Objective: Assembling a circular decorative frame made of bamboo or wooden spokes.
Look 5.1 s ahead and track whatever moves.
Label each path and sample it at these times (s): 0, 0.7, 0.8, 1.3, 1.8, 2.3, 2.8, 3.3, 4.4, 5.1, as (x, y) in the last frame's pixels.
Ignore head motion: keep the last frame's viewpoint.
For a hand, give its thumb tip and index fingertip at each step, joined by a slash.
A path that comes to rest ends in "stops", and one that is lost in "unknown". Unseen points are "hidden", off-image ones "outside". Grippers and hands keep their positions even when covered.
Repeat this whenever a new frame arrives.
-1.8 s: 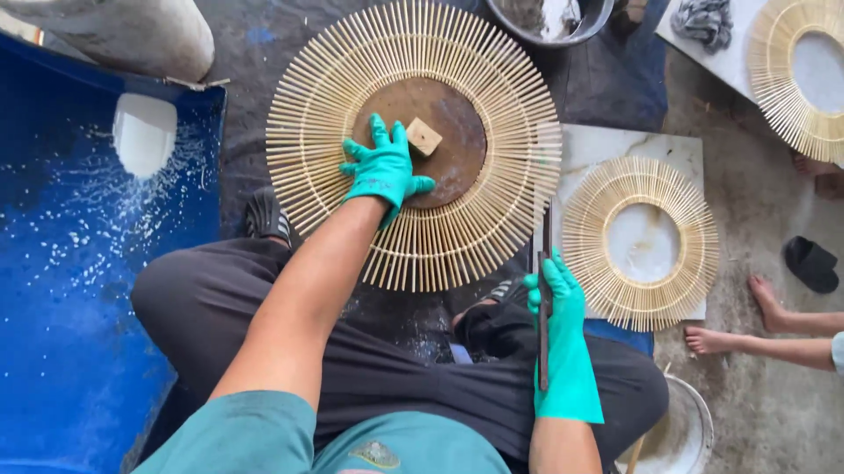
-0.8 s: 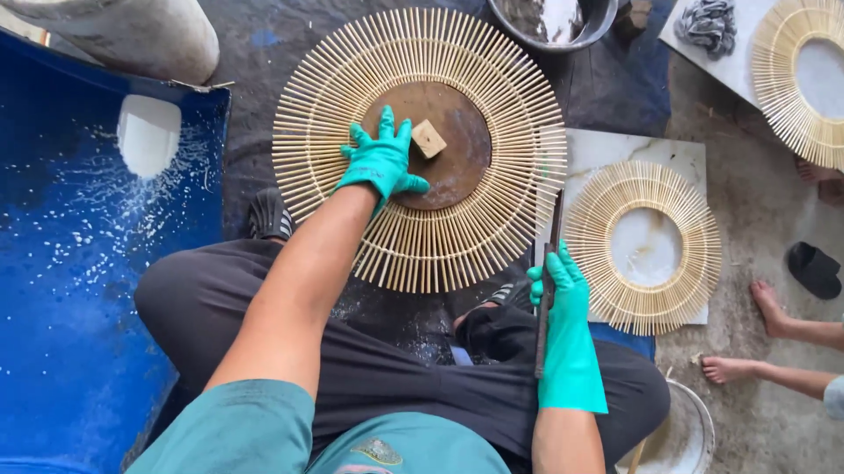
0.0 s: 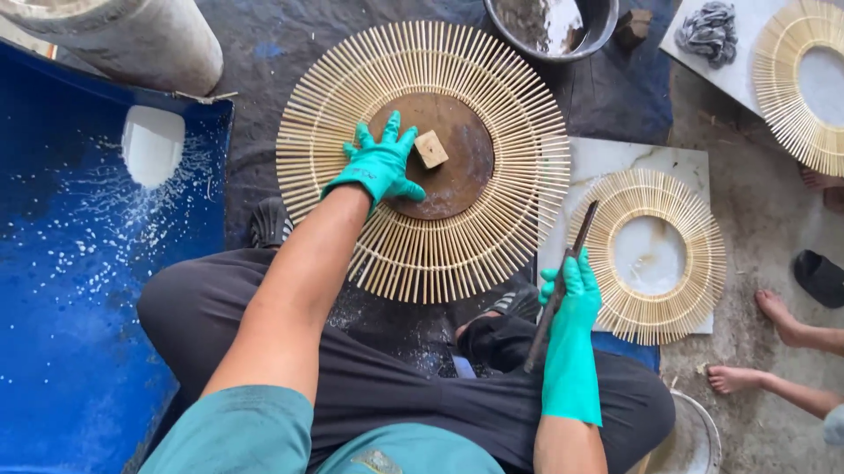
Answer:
large bamboo spoke frame with wooden centre disc: (423, 158) (421, 156) (422, 164) (416, 152) (413, 148) (409, 137) (408, 146) (402, 143) (426, 140) (423, 143)
long dark metal blade tool: (561, 287) (556, 293) (560, 290) (552, 297) (544, 304) (536, 297) (535, 304) (517, 305) (536, 298) (529, 315)
left hand: (418, 198)/(411, 124) (407, 200)/(415, 125) (407, 201)/(416, 127) (409, 197)/(413, 123) (419, 191)/(403, 118) (427, 185)/(395, 116) (426, 185)/(391, 121) (422, 183)/(386, 116) (440, 184)/(401, 118) (438, 184)/(399, 120)
right hand: (565, 263)/(570, 248) (559, 264)/(563, 248) (560, 260)/(567, 244) (556, 271)/(560, 253) (547, 274)/(550, 258) (544, 272)/(546, 257) (537, 272)/(538, 256) (525, 269)/(528, 254) (548, 272)/(553, 258) (539, 282)/(541, 269)

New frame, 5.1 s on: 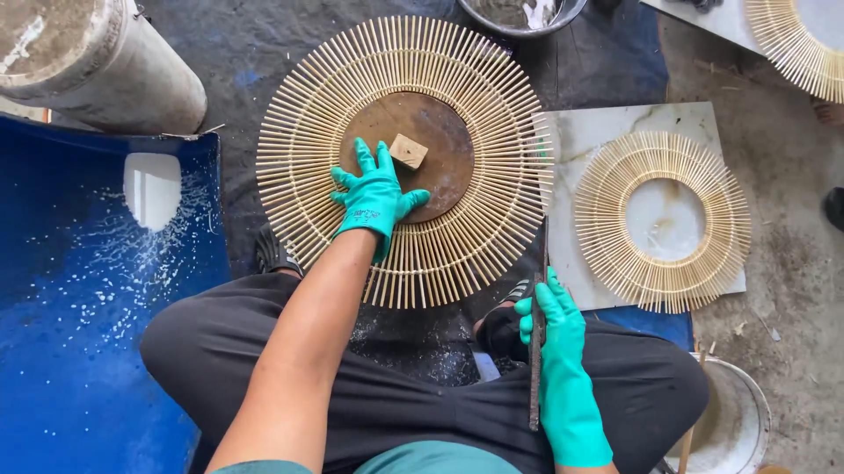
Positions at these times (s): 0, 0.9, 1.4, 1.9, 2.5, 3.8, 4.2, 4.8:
long dark metal blade tool: (539, 323) (544, 309) (546, 303) (546, 309) (553, 306) (552, 320) (546, 306) (544, 303)
right hand: (544, 288)/(547, 272) (551, 276)/(553, 261) (550, 276)/(554, 258) (547, 275)/(548, 259) (553, 272)/(559, 254) (551, 286)/(555, 267) stops

